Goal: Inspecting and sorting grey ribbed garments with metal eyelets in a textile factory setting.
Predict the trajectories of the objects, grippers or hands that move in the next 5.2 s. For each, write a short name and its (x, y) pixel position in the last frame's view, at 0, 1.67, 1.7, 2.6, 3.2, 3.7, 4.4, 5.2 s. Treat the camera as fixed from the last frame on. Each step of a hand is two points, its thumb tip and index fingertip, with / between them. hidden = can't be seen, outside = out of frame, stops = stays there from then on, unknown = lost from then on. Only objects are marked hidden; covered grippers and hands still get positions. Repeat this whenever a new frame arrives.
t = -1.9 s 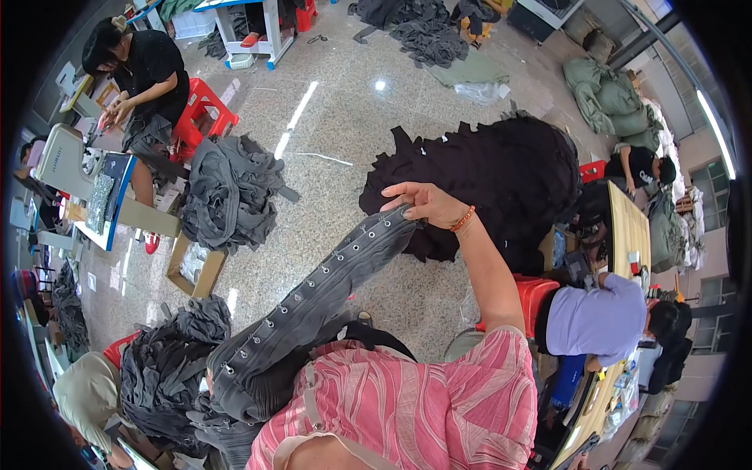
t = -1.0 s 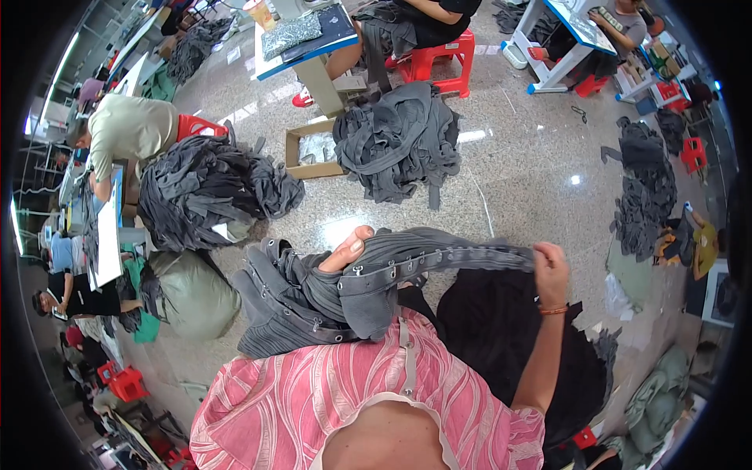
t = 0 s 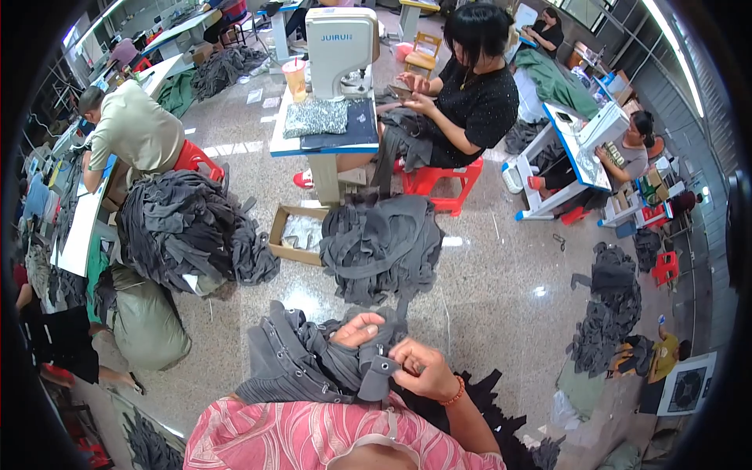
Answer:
grey ribbed garment with eyelets: (376, 367) (580, 271) (583, 271) (627, 242) (638, 233) (642, 229) (639, 210) (633, 203)
grey ribbed garment with eyelets: (291, 358) (522, 266) (526, 265) (592, 245) (623, 233) (632, 231) (631, 213) (629, 211)
left hand: (371, 328)/(380, 319) (572, 281)/(570, 280) (577, 280)/(575, 280) (620, 239)/(618, 240) (633, 229)/(631, 228) (634, 224)/(633, 224) (632, 205)/(628, 208) (625, 199)/(623, 201)
right hand: (393, 372)/(398, 365) (580, 276)/(578, 274) (583, 277)/(582, 275) (621, 240)/(618, 240) (633, 231)/(629, 230) (641, 226)/(636, 224) (637, 206)/(634, 207) (632, 198)/(629, 199)

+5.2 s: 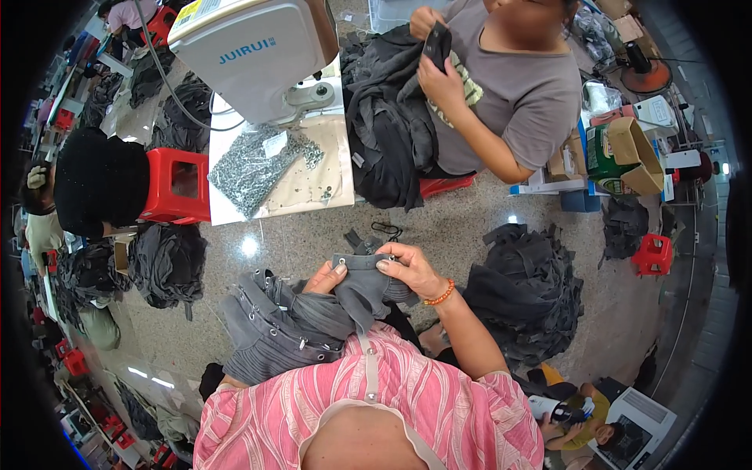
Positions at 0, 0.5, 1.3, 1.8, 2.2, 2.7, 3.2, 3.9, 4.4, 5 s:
grey ribbed garment with eyelets: (367, 288) (385, 235) (357, 176) stops
grey ribbed garment with eyelets: (280, 329) (279, 336) (288, 350) (276, 332) (251, 348) (292, 331) (342, 343) (343, 342) (331, 335) (358, 324)
grey ribbed garment with eyelets: hidden hidden hidden hidden (223, 344) (194, 428) (259, 378) (228, 399) (228, 388) (241, 379)
left hand: (340, 267)/(355, 262) (325, 276)/(338, 265) (356, 291)/(369, 288) (323, 300)/(342, 311) (238, 299)/(260, 303) (254, 432)/(270, 416) (323, 347)/(326, 332) (267, 350)/(269, 337) (313, 387)/(323, 361) (313, 338)/(323, 337)
right hand: (380, 265)/(373, 264) (399, 210)/(394, 208) (424, 191)/(421, 185) (289, 343)/(282, 307) (258, 343)/(250, 323) (314, 324)/(294, 308) (370, 401)/(344, 390) (406, 335)/(403, 318) (358, 322)/(351, 310) (412, 307)/(408, 290)

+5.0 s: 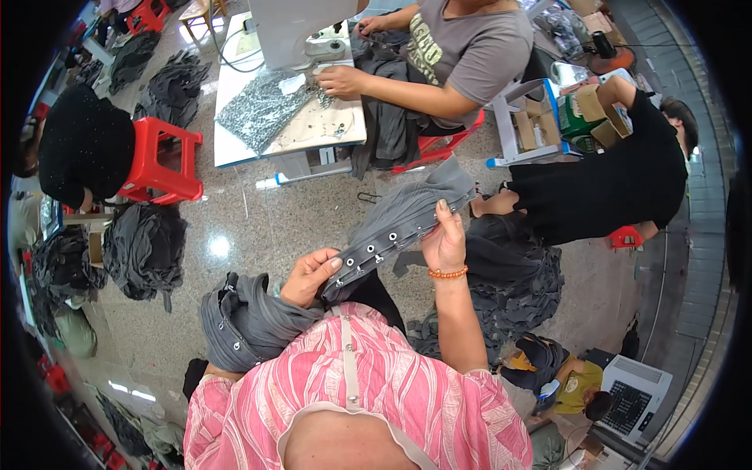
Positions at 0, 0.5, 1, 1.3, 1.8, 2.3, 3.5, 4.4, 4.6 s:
grey ribbed garment with eyelets: (388, 233) (393, 206) (404, 194) (406, 183) (403, 179) (395, 175) stops
grey ribbed garment with eyelets: (249, 323) (265, 318) (294, 308) (302, 308) stops
left hand: (336, 261)/(345, 261) (345, 246)/(349, 248) (382, 246)/(389, 246) (381, 237)/(389, 240) (380, 229)/(389, 231) stops
right hand: (443, 204)/(438, 189) (436, 181)/(428, 170) (435, 167)/(425, 158) (434, 159)/(425, 152) (424, 152)/(414, 146) (416, 149)/(405, 144) stops

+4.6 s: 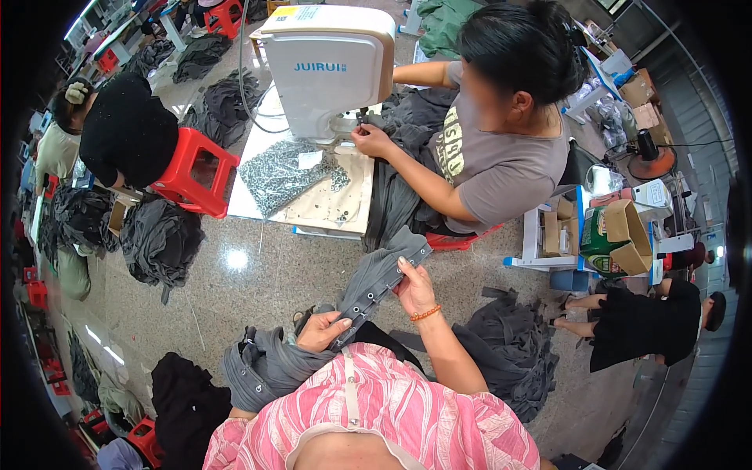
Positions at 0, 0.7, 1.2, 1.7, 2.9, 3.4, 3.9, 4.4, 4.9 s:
grey ribbed garment with eyelets: (396, 190) (396, 190) (396, 190) (396, 190) (396, 190) (490, 309) (439, 362) (398, 380) (227, 382)
grey ribbed garment with eyelets: (375, 282) (373, 284) (373, 284) (371, 283) (386, 264) (387, 272) (409, 215) (394, 210) (394, 210)
grey ribbed garment with eyelets: (266, 368) (264, 367) (265, 367) (263, 368) (277, 347) (297, 324) (293, 315) (287, 272) (222, 270)
left hand: (347, 322)/(355, 324) (346, 322)/(354, 324) (346, 322)/(354, 325) (345, 324)/(352, 326) (357, 296)/(365, 299) (381, 275)/(389, 278) (390, 254)/(399, 254) (355, 217)/(362, 216) (270, 169)/(287, 165)

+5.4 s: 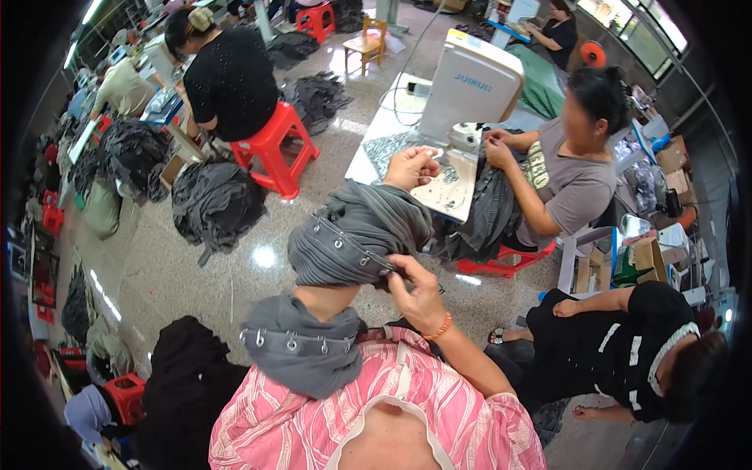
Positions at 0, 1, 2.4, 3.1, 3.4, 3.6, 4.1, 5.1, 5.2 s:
grey ribbed garment with eyelets: (301, 345) (306, 304) (243, 297) (265, 303) (275, 303) (292, 285) (295, 273) (280, 281) (276, 280)
grey ribbed garment with eyelets: (356, 237) (412, 250) (360, 234) (371, 232) (363, 230) (354, 216) (350, 213) (355, 226) (357, 230)
left hand: (431, 153)/(435, 154) (404, 218)/(420, 217) (308, 176)/(326, 161) (309, 173)/(330, 160) (316, 171)/(336, 159) (374, 189)/(378, 178) (397, 217)/(399, 187) (389, 231)/(386, 196) (382, 241)/(383, 203)
right hand: (391, 278)/(388, 263) (468, 263)/(459, 243) (442, 277)/(426, 256) (455, 268)/(441, 249) (452, 267)/(437, 248) (445, 262)/(436, 245) (400, 222)/(398, 210) (395, 227)/(384, 223) (403, 227)/(389, 223)

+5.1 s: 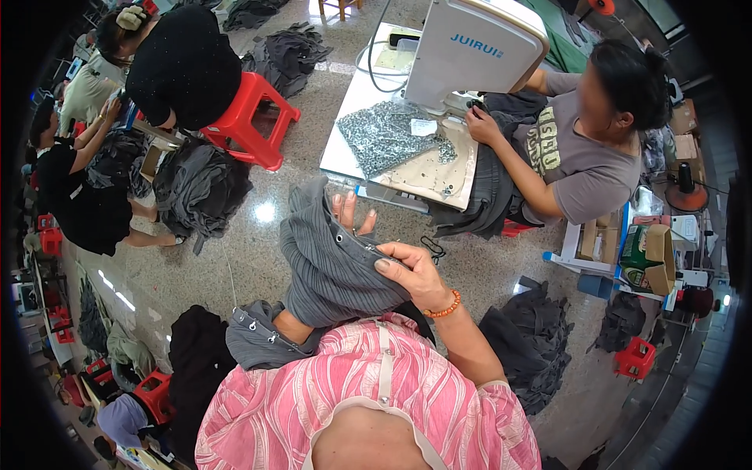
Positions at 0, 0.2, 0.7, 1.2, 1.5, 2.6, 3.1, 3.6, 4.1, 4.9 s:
grey ribbed garment with eyelets: (263, 338) (260, 335) (254, 337) (265, 362) (317, 357) (379, 342) (373, 335) (370, 341) (342, 346) (346, 327)
grey ribbed garment with eyelets: (335, 261) (338, 264) (364, 279) (409, 292) (467, 298) (490, 283) (485, 273) (483, 270) (467, 267) (486, 257)
left hand: (376, 257)/(371, 215) (369, 266)/(367, 223) (348, 273)/(352, 252) (340, 294)/(335, 293) (429, 297)/(458, 265) (465, 294)/(473, 287) (460, 277)/(462, 270) (449, 280)/(456, 277) (430, 269)/(434, 254) (441, 250)/(441, 226)
right hand: (381, 265)/(368, 255) (391, 265)/(374, 256) (416, 302)/(400, 287) (467, 310)/(454, 294) (473, 329)/(461, 318) (511, 303)/(504, 295) (505, 285)/(499, 283) (502, 282)/(496, 281) (502, 263)/(495, 262) (517, 256)/(510, 253)

